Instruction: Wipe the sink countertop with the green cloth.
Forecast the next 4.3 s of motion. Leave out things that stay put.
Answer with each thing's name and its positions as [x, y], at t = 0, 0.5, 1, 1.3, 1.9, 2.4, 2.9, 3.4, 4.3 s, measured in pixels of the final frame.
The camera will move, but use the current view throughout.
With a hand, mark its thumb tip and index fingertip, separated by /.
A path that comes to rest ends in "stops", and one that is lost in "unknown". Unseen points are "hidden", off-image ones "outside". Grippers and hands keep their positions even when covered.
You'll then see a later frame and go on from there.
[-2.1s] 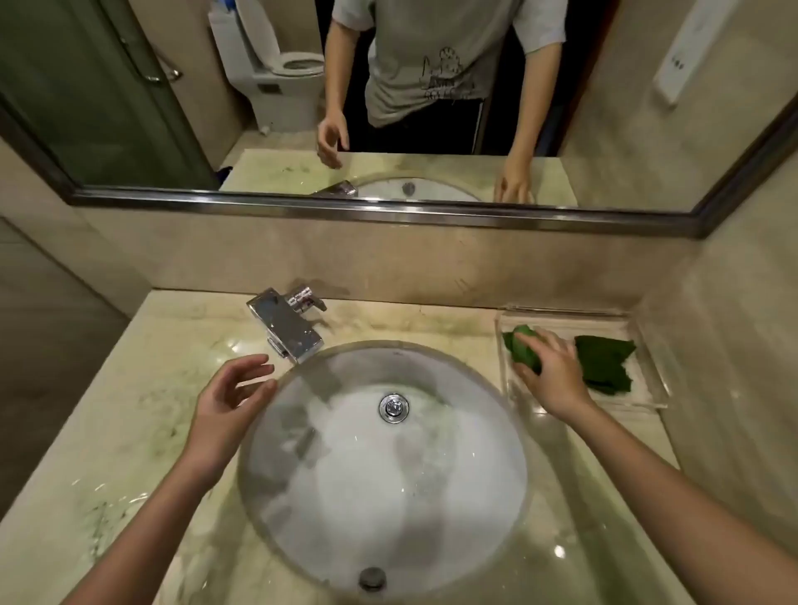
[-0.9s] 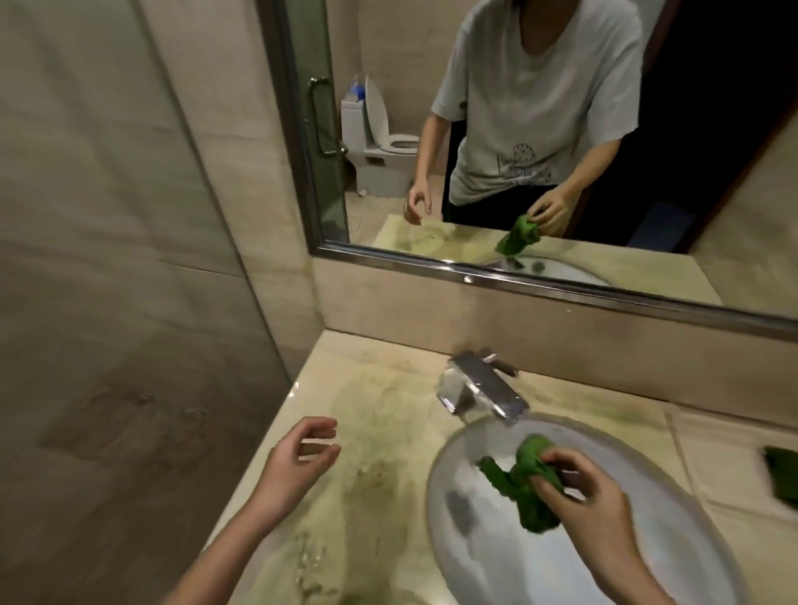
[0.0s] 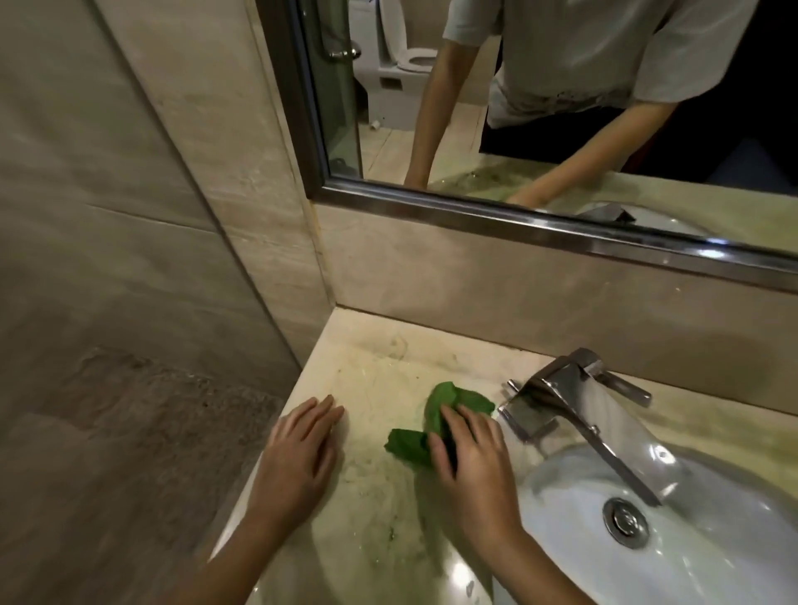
green cloth: [440, 422] [424, 419] [417, 393] [438, 379] [377, 398] [431, 433] [445, 426] [382, 429] [367, 377]
left hand: [333, 438]/[339, 408] [334, 436]/[343, 409] [344, 388]/[353, 352] [345, 386]/[354, 353] [333, 385]/[343, 354] [332, 384]/[342, 353] [337, 385]/[345, 354] [336, 388]/[339, 352] [262, 378]/[273, 351]
right hand: [436, 434]/[444, 412] [420, 413]/[419, 393] [400, 389]/[418, 351] [429, 375]/[444, 347] [370, 403]/[377, 374] [424, 438]/[431, 400] [436, 431]/[448, 393] [373, 439]/[379, 399] [360, 375]/[364, 337]

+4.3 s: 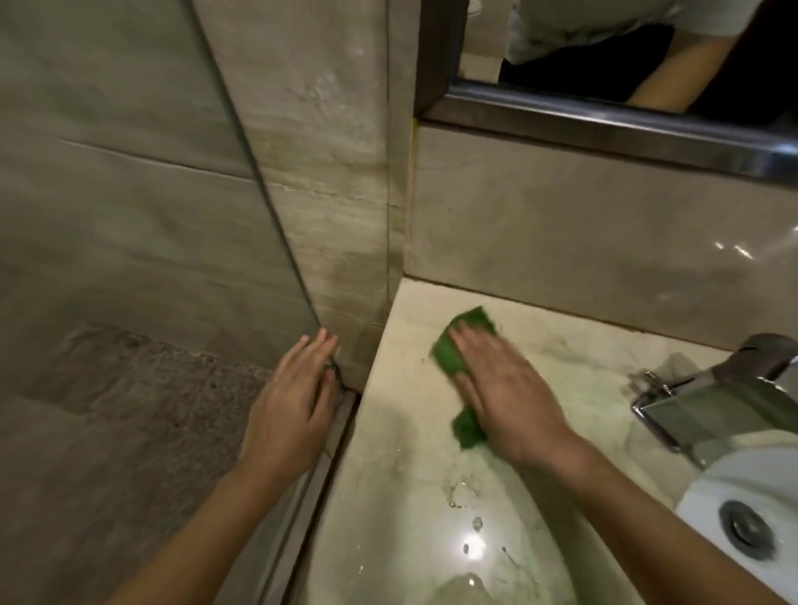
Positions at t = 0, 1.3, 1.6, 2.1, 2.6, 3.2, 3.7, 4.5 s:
green cloth: [464, 368] [508, 419] [568, 443] [519, 460] [522, 571] [508, 480] [455, 563] outside
left hand: [332, 371]/[336, 335] [403, 428]/[413, 381] [405, 427]/[415, 380] [403, 430]/[413, 382] [404, 428]/[414, 381] [387, 514]/[399, 451] [358, 502]/[369, 452] outside/[271, 536]
right hand: [456, 365]/[455, 316] [502, 425]/[503, 378] [563, 445]/[561, 396] [514, 477]/[513, 424] [516, 604]/[504, 524] [498, 493]/[497, 435] [452, 590]/[435, 516] outside/[332, 577]

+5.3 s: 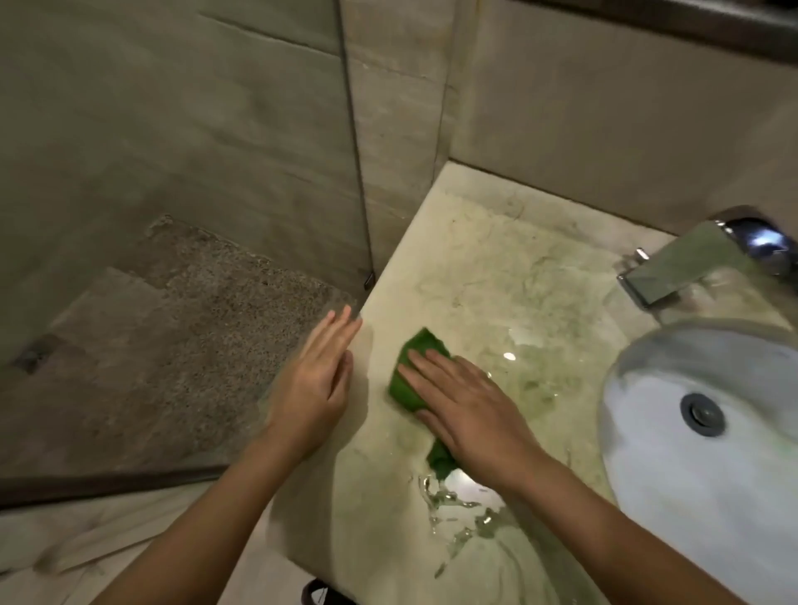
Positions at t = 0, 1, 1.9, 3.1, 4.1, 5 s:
green cloth: [421, 390] [543, 330] [493, 365] [405, 423] [390, 413] [462, 424]
left hand: [352, 350]/[358, 314] [411, 340]/[423, 308] [409, 339]/[423, 307] [354, 389]/[373, 353] [279, 399]/[298, 369] [386, 418]/[396, 377]
right hand: [417, 408]/[403, 368] [535, 331]/[537, 297] [486, 386]/[485, 339] [404, 439]/[393, 393] [382, 425]/[379, 380] [453, 442]/[452, 395]

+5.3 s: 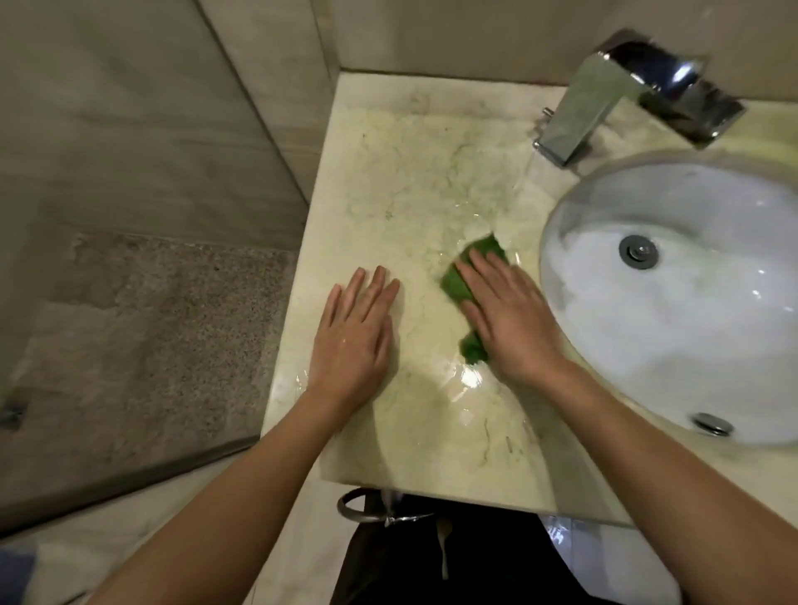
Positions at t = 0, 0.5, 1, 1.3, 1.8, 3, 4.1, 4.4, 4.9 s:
green cloth: [471, 291] [436, 275] [437, 365] [457, 377] [546, 437] [666, 452] outside outside outside
left hand: [384, 316]/[391, 279] [375, 301]/[384, 265] [374, 300]/[382, 264] [384, 324]/[384, 284] [442, 364]/[439, 321] [531, 388]/[526, 338] [691, 443]/[666, 403] [708, 451]/[687, 407] outside
right hand: [464, 296]/[462, 258] [429, 287]/[430, 252] [436, 391]/[423, 347] [452, 399]/[444, 353] [547, 468]/[524, 420] [669, 474]/[645, 421] outside outside outside

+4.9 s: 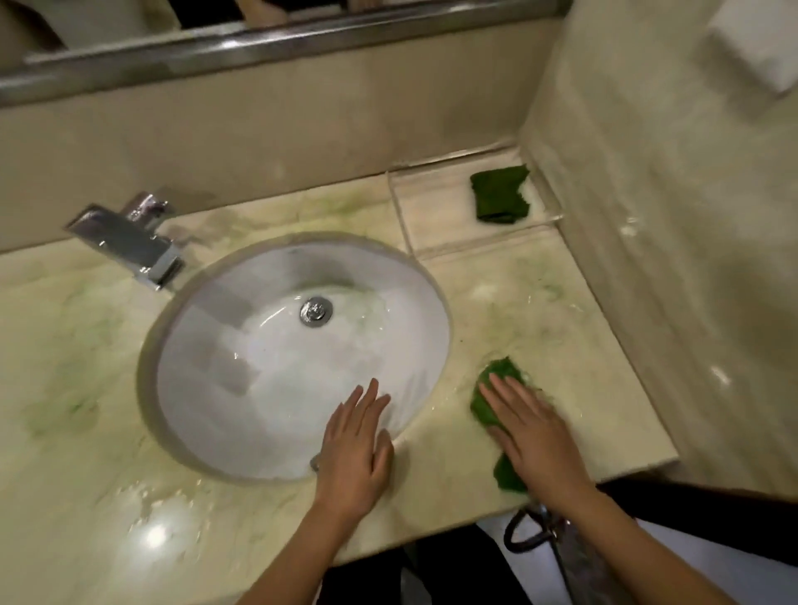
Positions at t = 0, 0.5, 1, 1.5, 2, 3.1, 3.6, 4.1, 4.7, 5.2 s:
green cloth: [499, 414] [526, 310] [515, 283] [534, 323] [531, 328] [517, 291] [545, 294] [600, 412] [522, 318] [474, 306]
left hand: [384, 432]/[392, 399] [442, 297]/[453, 280] [435, 287]/[457, 273] [485, 262]/[502, 246] [491, 264]/[503, 254] [479, 264]/[497, 247] [482, 263]/[498, 249] [488, 286]/[506, 276] [445, 287]/[457, 275] [417, 293]/[449, 274]
right hand: [490, 417]/[484, 382] [519, 307]/[524, 274] [507, 282]/[517, 255] [526, 317]/[548, 293] [526, 322]/[546, 298] [514, 289]/[520, 264] [544, 291]/[555, 269] [594, 398]/[620, 376] [517, 313]/[531, 292] [469, 303]/[475, 274]

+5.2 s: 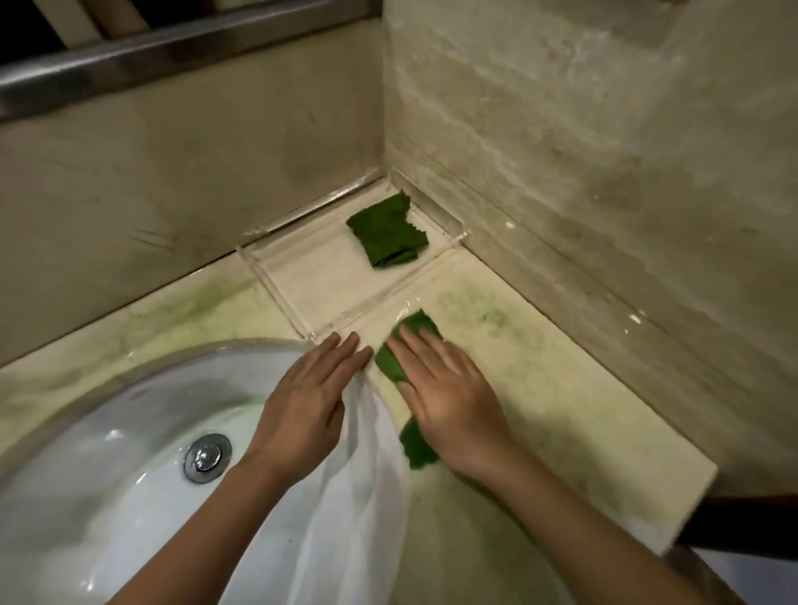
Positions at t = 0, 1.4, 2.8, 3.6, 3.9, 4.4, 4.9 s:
green cloth: [409, 377] [563, 450] [413, 529] [421, 548] [407, 526] [223, 360] [186, 315]
left hand: [328, 390]/[363, 346] [415, 431]/[422, 384] [311, 431]/[322, 396] [298, 500]/[313, 456] [257, 496]/[272, 451] [85, 431]/[96, 403] [45, 393]/[36, 381]
right hand: [400, 376]/[394, 335] [551, 445]/[546, 396] [402, 559]/[380, 520] [411, 574]/[383, 532] [402, 526]/[384, 488] [214, 326]/[205, 321] [174, 326]/[182, 300]

